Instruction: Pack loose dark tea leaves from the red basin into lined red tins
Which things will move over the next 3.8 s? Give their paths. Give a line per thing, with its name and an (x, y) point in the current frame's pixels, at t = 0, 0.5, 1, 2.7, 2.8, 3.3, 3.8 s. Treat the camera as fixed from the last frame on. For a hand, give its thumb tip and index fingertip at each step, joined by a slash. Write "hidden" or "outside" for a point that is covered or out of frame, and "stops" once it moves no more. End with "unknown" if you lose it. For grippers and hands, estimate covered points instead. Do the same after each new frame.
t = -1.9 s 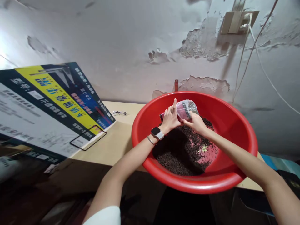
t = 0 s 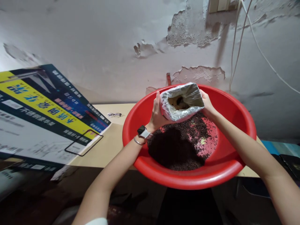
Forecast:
red tin with plastic liner: (182, 104) (172, 101) (175, 107) (147, 85) (147, 84) (148, 86) (150, 88)
left hand: (178, 120)/(162, 92) (176, 111)/(151, 93) (177, 111)/(158, 98) (160, 99)/(123, 81) (160, 99)/(123, 81) (159, 99)/(124, 82) (160, 100)/(127, 83)
right hand: (191, 91)/(194, 96) (178, 104)/(179, 109) (177, 108)/(181, 112) (195, 107)/(195, 107) (193, 107)/(193, 106) (166, 119)/(160, 121) (172, 137)/(173, 140)

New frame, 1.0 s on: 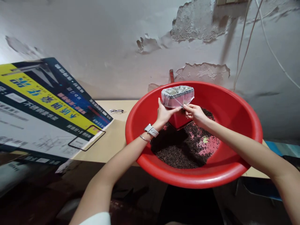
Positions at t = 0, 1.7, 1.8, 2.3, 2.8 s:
red tin with plastic liner: (178, 104) (151, 81) (151, 80) (152, 82) (153, 84)
left hand: (180, 108)/(161, 95) (163, 96)/(127, 76) (163, 96)/(126, 76) (163, 96)/(128, 77) (164, 97)/(130, 79)
right hand: (181, 106)/(185, 110) (198, 106)/(198, 105) (196, 105)/(196, 105) (169, 117)/(163, 119) (174, 135)/(175, 138)

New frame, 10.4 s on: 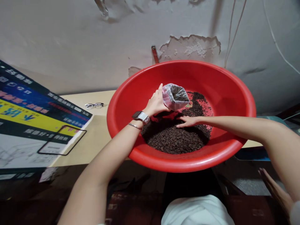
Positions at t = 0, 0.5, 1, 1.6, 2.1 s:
handful of dark tea leaves: hidden hidden (178, 131) (176, 107) hidden
right hand: (176, 128)/(176, 120) (178, 141)/(173, 130) (179, 142)/(172, 130) (177, 114)/(169, 108) (182, 80)/(182, 81)

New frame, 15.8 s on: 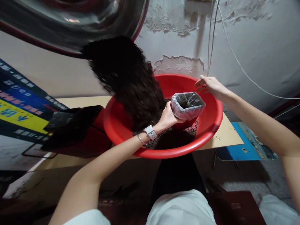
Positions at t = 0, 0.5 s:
red tin with plastic liner: (187, 109) (174, 100)
left hand: (186, 121)/(176, 102) (174, 113)/(163, 95)
right hand: (197, 73)/(196, 85) (189, 117)/(189, 117)

